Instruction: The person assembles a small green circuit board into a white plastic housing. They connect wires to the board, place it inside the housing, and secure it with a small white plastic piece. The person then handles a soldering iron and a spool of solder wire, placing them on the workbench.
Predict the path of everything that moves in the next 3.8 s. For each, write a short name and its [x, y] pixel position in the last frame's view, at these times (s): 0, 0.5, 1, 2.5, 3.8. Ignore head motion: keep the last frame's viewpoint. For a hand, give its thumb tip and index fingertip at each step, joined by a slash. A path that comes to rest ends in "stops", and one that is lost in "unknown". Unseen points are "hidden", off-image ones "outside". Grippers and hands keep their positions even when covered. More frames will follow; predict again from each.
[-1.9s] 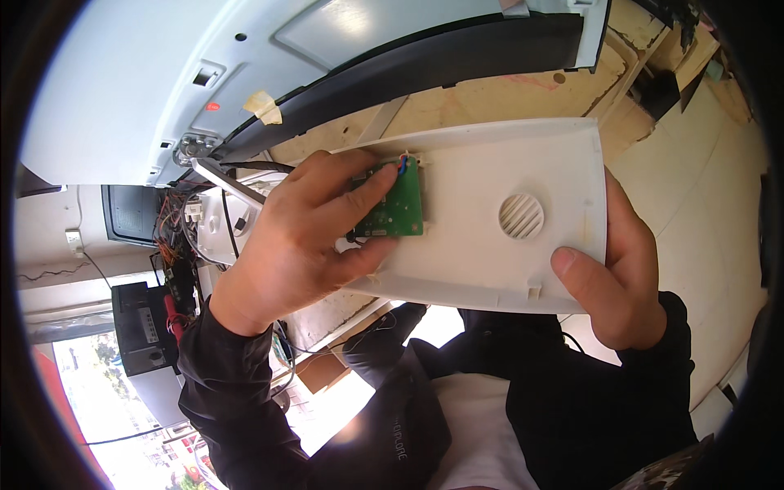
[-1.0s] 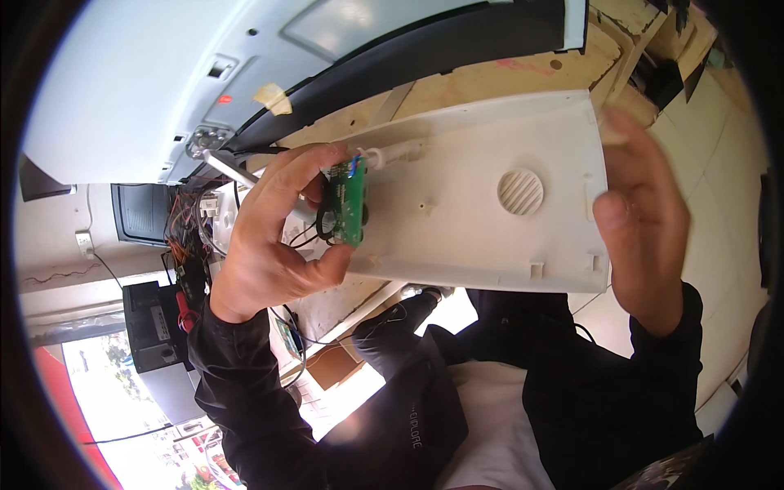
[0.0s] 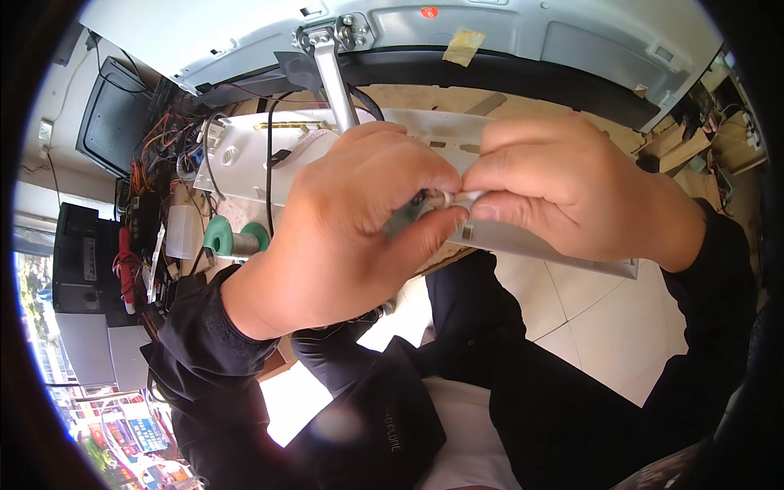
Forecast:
small green circuit board with wires: [405, 213] [422, 226] hidden hidden [428, 216]
left hand: [438, 221]/[447, 194] [428, 215]/[442, 208] [416, 223]/[432, 215] [418, 240]/[431, 213] [416, 263]/[460, 165]
right hand: [486, 210]/[483, 192] [502, 220]/[503, 202] [509, 228]/[503, 208] [485, 298]/[527, 255] [501, 204]/[489, 167]

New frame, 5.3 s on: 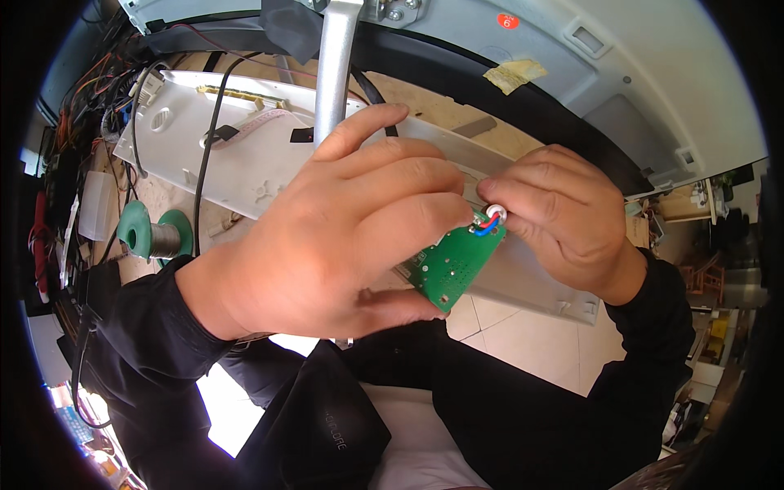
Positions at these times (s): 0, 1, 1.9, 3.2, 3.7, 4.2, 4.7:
small green circuit board with wires: [451, 260] [464, 234] [451, 215] [452, 200] [454, 196] [442, 187] [449, 198]
long white plastic housing: [368, 184] [368, 184] [368, 184] [436, 213] [390, 215] stops
left hand: [426, 305]/[476, 220] [438, 287]/[492, 188] [421, 264]/[475, 185] [429, 234]/[472, 176] [424, 227]/[473, 169] [412, 217]/[456, 167] [421, 230]/[459, 185]
right hand: [493, 222]/[488, 190] [528, 203]/[517, 178] [501, 189]/[486, 177] [541, 289]/[548, 281] [588, 242]/[603, 216] [565, 247]/[564, 217] [522, 232]/[509, 234]

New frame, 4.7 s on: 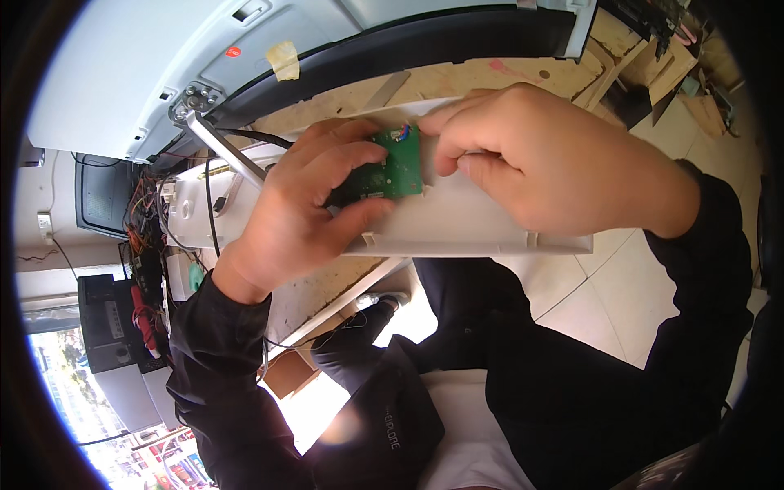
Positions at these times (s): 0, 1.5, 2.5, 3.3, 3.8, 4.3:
small green circuit board with wires: [386, 169] [392, 179] [395, 183] [395, 183] [397, 184] [403, 190]
left hand: [378, 209]/[381, 155] [376, 223]/[373, 147] [372, 226]/[372, 150] [382, 230]/[375, 153] [380, 232]/[381, 150] [381, 236]/[387, 155]
right hand: [482, 168]/[474, 175] [473, 150]/[417, 102] [453, 148]/[411, 122] [444, 154]/[403, 137] [439, 141]/[416, 123] [462, 145]/[418, 130]

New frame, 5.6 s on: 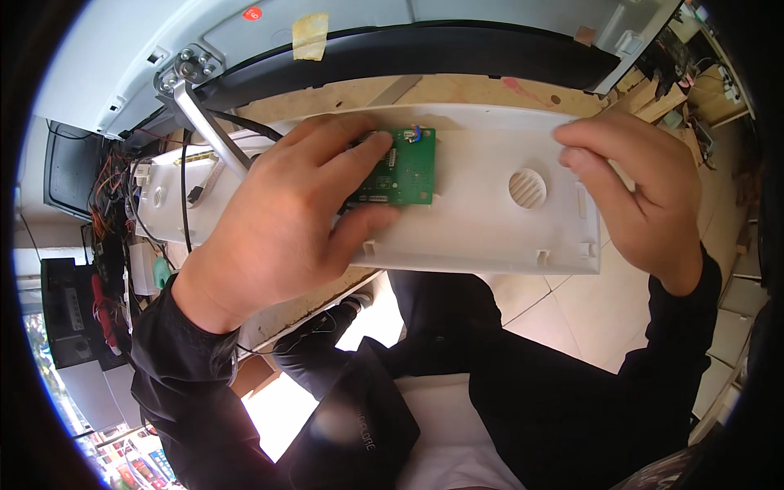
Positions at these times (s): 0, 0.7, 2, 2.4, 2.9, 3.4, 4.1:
small green circuit board with wires: [399, 170] [366, 166] [345, 167] [319, 165] [325, 170] [332, 168] [331, 148]
long white plastic housing: [398, 196] [432, 193] [404, 197] [407, 191] [367, 205] [346, 200] [335, 167]
left hand: [378, 221]/[381, 138] [353, 206]/[375, 137] [339, 217]/[362, 146] [321, 214]/[354, 135] [318, 212]/[379, 118] [320, 220]/[377, 126] [311, 202]/[380, 102]
right hand: [579, 152]/[566, 134] [573, 248]/[514, 178] [521, 268]/[490, 194] [556, 284]/[500, 175] [463, 324]/[459, 226] [367, 279]/[358, 232] [309, 218]/[315, 187]

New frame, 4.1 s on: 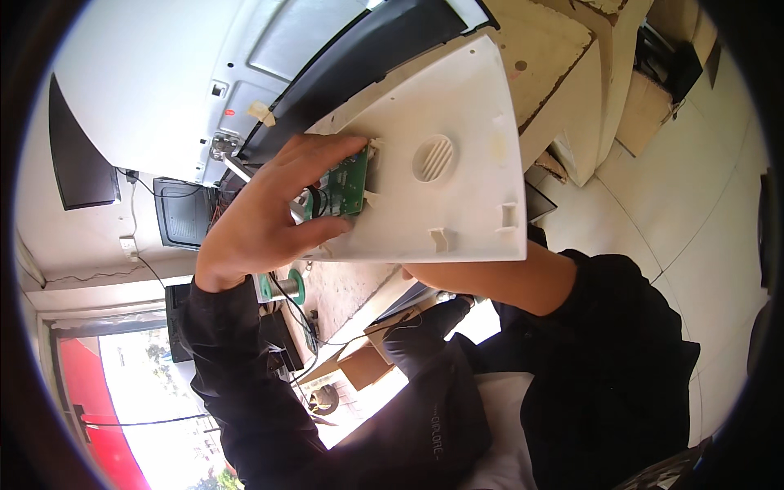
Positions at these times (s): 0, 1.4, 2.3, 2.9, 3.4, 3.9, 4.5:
small green circuit board with wires: [339, 185] [372, 193] [382, 188] [390, 184] [384, 185] [339, 217] hidden
long white plastic housing: [390, 184] [411, 210] [420, 213] [425, 206] [260, 280] stops
left hand: [335, 226]/[359, 141] [373, 232]/[381, 163] [373, 231]/[397, 173] [384, 226]/[397, 178] [397, 200]/[401, 179] [435, 453]/[404, 433] [352, 392]/[338, 388]
right hand: [351, 235]/[348, 212] [391, 276]/[389, 231] [404, 282]/[396, 241] [414, 271]/[400, 246] [464, 319]/[449, 291] [446, 323]/[438, 305] [274, 276]/[265, 248]

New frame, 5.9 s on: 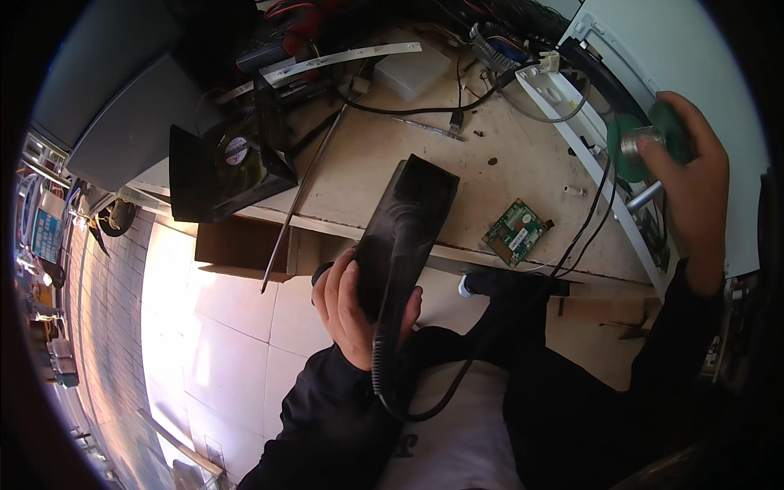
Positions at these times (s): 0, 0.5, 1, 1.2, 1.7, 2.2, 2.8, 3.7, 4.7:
green spool of solder wire: [646, 143] [643, 145] [641, 151] [642, 148] [626, 148] [628, 139] [649, 152] [463, 183] [475, 190]
black soldering iron in its stand: [404, 239] [381, 193] stops
black fan with plastic shroud: [233, 156] [233, 156] [234, 157] [220, 162] [202, 171] [228, 132] [220, 164] [239, 128] [236, 25]
left hand: [408, 287]/[350, 255] [400, 244]/[346, 203] [194, 189]/[200, 194] [178, 194]/[199, 199] [162, 207]/[189, 209] [207, 168]/[197, 159] [202, 187]/[197, 178] [213, 166]/[206, 161] [254, 47]/[215, 60]
right hand: [650, 137]/[660, 95] [651, 140]/[660, 98] [651, 146]/[661, 102] [653, 142]/[665, 100] [632, 143]/[640, 97] [624, 131]/[633, 84] [644, 142]/[653, 102] [458, 186]/[458, 144] [526, 213]/[529, 154]

